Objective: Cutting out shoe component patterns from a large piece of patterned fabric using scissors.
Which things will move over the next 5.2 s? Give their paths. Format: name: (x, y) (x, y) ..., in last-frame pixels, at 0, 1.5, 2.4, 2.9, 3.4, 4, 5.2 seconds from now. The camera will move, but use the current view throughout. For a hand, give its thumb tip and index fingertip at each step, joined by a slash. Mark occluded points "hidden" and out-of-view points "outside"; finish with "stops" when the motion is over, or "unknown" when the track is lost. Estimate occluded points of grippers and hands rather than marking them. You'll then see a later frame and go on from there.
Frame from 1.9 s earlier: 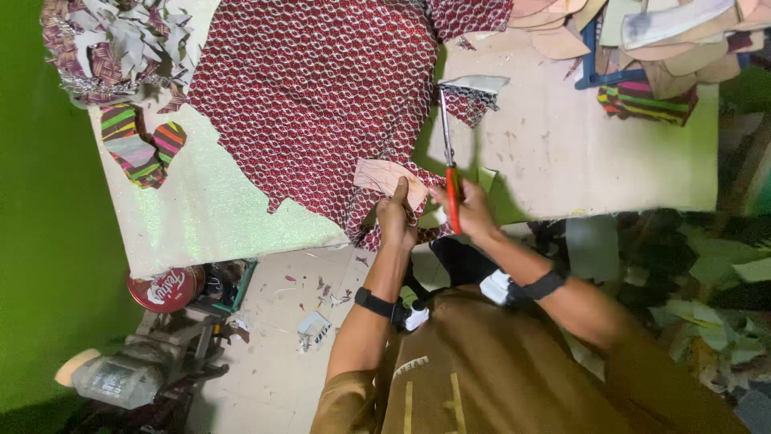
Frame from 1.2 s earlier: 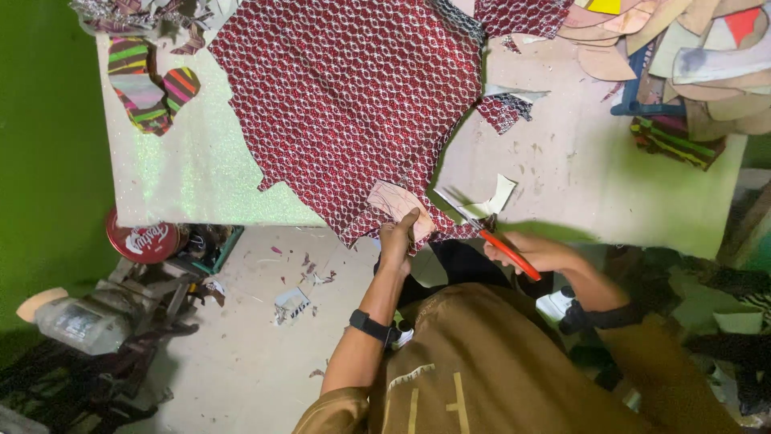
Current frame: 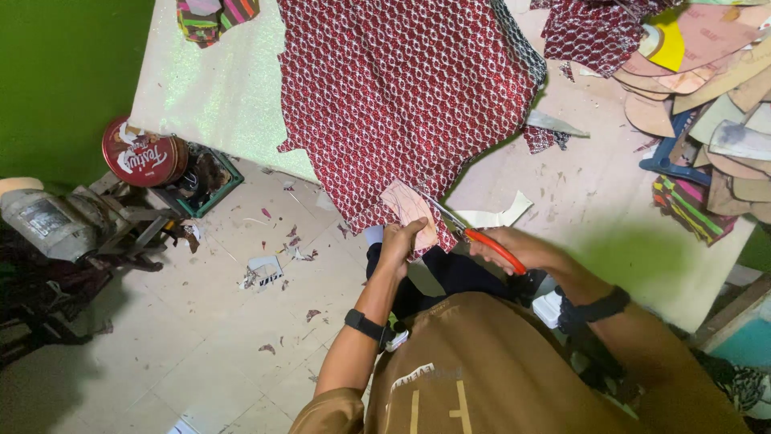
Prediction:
scissors with orange and yellow handles: (466, 229) (463, 223) (459, 218) (457, 215) (454, 215) (452, 212) (506, 171)
pink shoe pattern template: (410, 212) (418, 217) (417, 218) (421, 220) (419, 223) (425, 223) (436, 225)
left hand: (424, 220)/(427, 223) (431, 225)/(437, 221) (431, 228)/(436, 223) (434, 229)/(441, 225) (432, 231)/(439, 226) (437, 232)/(443, 226) (448, 235)/(449, 222)
right hand: (478, 250)/(478, 256) (470, 235)/(478, 250) (466, 233)/(477, 245) (462, 230)/(477, 242) (457, 227)/(470, 241) (455, 226)/(466, 238) (519, 171)/(537, 190)

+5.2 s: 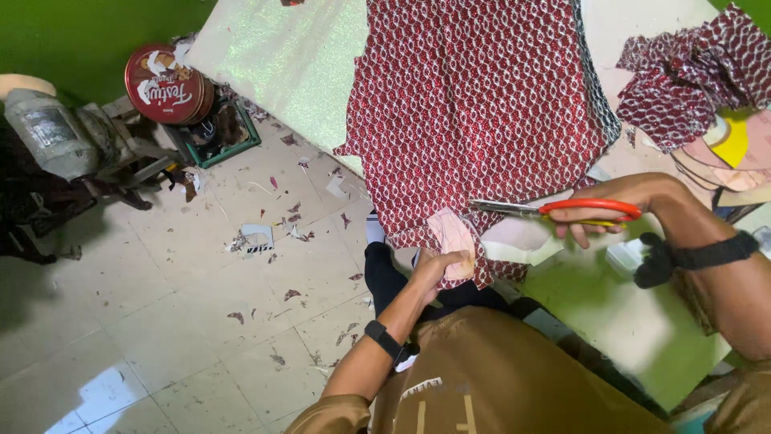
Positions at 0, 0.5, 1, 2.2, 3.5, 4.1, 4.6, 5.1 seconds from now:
scissors with orange and yellow handles: (540, 211) (516, 196) (508, 201) (507, 210) (499, 195) (499, 198) (489, 203) (486, 204)
pink shoe pattern template: (453, 242) (457, 243) (454, 240) (451, 249) (437, 258) stops
left hand: (463, 255)/(465, 244) (469, 256)/(469, 244) (466, 251)/(454, 232) (450, 234)/(451, 227) (438, 235)/(437, 219) (437, 237)/(435, 220) stops
right hand: (555, 215)/(563, 237) (521, 192)/(552, 216) (513, 198)/(536, 224) (515, 204)/(535, 232) (540, 196)/(520, 219) (536, 199)/(524, 221) (535, 202)/(520, 223) (532, 201)/(516, 225)

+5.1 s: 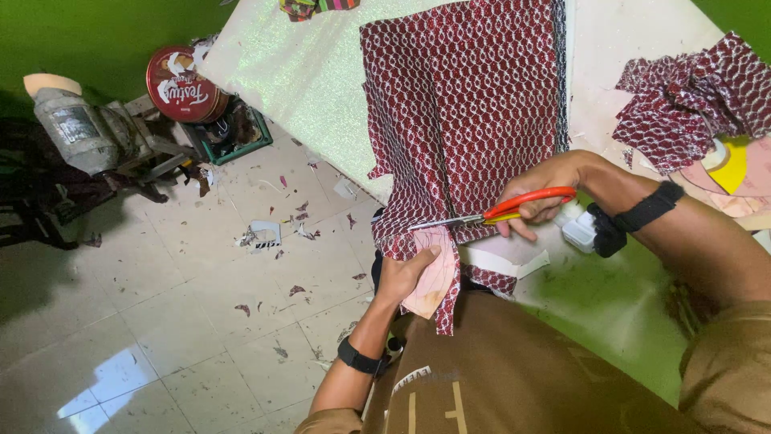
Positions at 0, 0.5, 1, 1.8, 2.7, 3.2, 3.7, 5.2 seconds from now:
scissors with orange and yellow handles: (483, 217) (478, 220) (483, 221) (473, 224) (470, 225) (465, 227) (462, 227) (571, 212)
pink shoe pattern template: (431, 271) (430, 272) (432, 271) (427, 275) (434, 277) (433, 278) (436, 278) (498, 215)
large red patterned fabric: (464, 121) (463, 122) (462, 122) (455, 126) (458, 128) (459, 128) (457, 127) (446, 117)
left hand: (434, 252)/(431, 231) (433, 251)/(430, 230) (436, 250)/(432, 232) (431, 254)/(429, 240) (439, 255)/(434, 236) (436, 258)/(436, 244) (441, 258)/(441, 245) (496, 193)/(495, 184)
right hand: (527, 216)/(512, 238) (520, 223)/(509, 240) (536, 212)/(502, 242) (529, 222)/(504, 250) (518, 229)/(501, 244) (502, 245)/(497, 247) (508, 238)/(491, 248) (541, 241)/(540, 220)

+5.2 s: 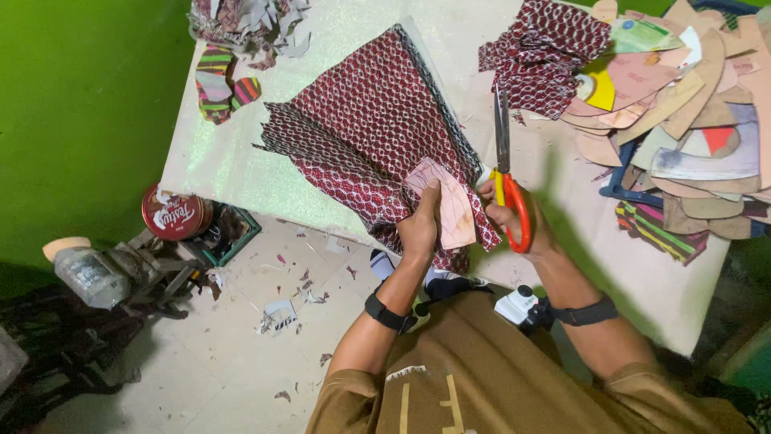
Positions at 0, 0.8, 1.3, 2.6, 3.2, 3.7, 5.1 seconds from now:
scissors with orange and yellow handles: (504, 175) (471, 35) (365, 103) (412, 181) (413, 157) (471, 191) (423, 231)
pink shoe pattern template: (447, 203) (384, 43) (324, 127) (383, 201) (386, 179) (405, 172) (423, 179)
large red patterned fabric: (367, 142) outside (294, 69) (318, 105) (311, 92) (313, 91) (328, 109)
left hand: (435, 185)/(434, 178) (357, 20)/(369, 5) (312, 135)/(328, 134) (365, 197)/(375, 192) (370, 180)/(370, 176) (390, 164)/(403, 167) (412, 170)/(420, 170)
right hand: (490, 209)/(485, 192) (422, 82)/(449, 75) (342, 140)/(350, 120) (397, 215)/(411, 203) (404, 189)/(418, 176) (443, 224)/(462, 211) (406, 276)/(428, 240)

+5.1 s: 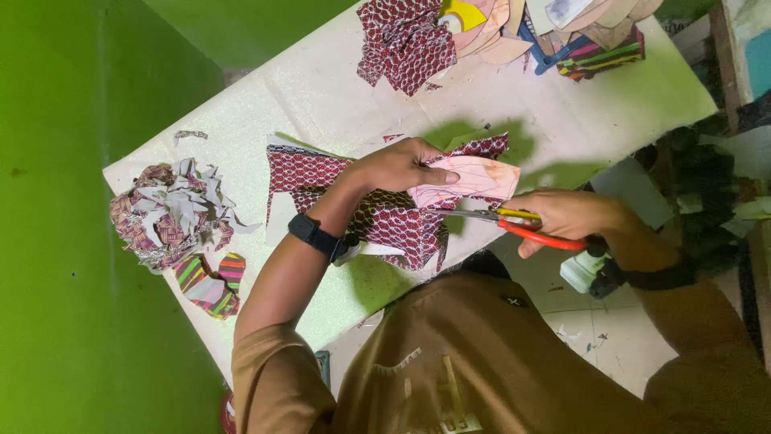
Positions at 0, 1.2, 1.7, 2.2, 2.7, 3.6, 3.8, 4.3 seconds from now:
scissors with orange and yellow handles: (496, 216) (497, 225) (495, 225) (490, 230) (493, 233) stops
left hand: (455, 182)/(455, 178) (452, 183)/(458, 178) (453, 187)/(459, 181) (453, 182)/(457, 178) (454, 189)/(460, 186) (458, 190)/(462, 186) (461, 190)/(465, 185) (468, 187)/(474, 181)
right hand: (522, 258)/(505, 219) (511, 231)/(510, 246) (514, 252)/(509, 245) (509, 249)/(502, 250) (504, 260)/(505, 247) (501, 270)/(508, 250) (504, 274)/(512, 247) (509, 273)/(511, 242)

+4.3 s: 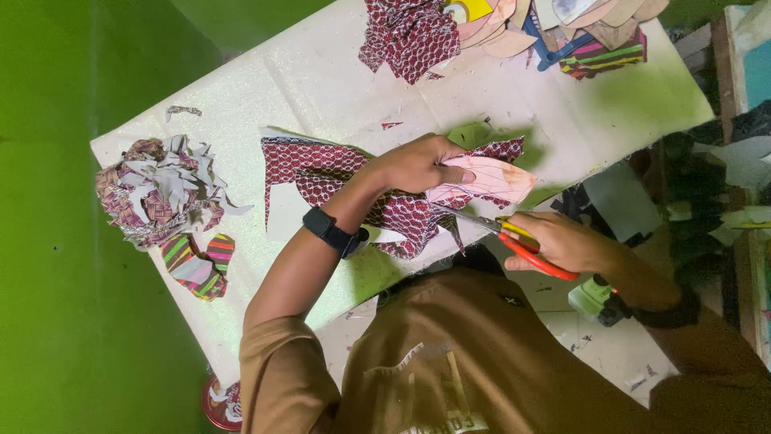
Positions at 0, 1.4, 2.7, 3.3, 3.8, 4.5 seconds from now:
scissors with orange and yellow handles: (498, 228) (487, 233) (509, 106) (526, 114) (543, 106) (558, 84)
pink shoe pattern template: (481, 182) (478, 164) (473, 166) (489, 191) (489, 194) (483, 164)
left hand: (471, 179)/(476, 173) (465, 168)/(467, 161) (470, 178)/(464, 172) (494, 167)/(490, 168) (487, 164)/(484, 152) (484, 186)/(479, 161)
right hand: (507, 268)/(510, 237) (499, 277)/(503, 241) (490, 144)/(501, 134) (515, 157)/(514, 143) (517, 155)/(520, 141) (516, 122)/(535, 109)

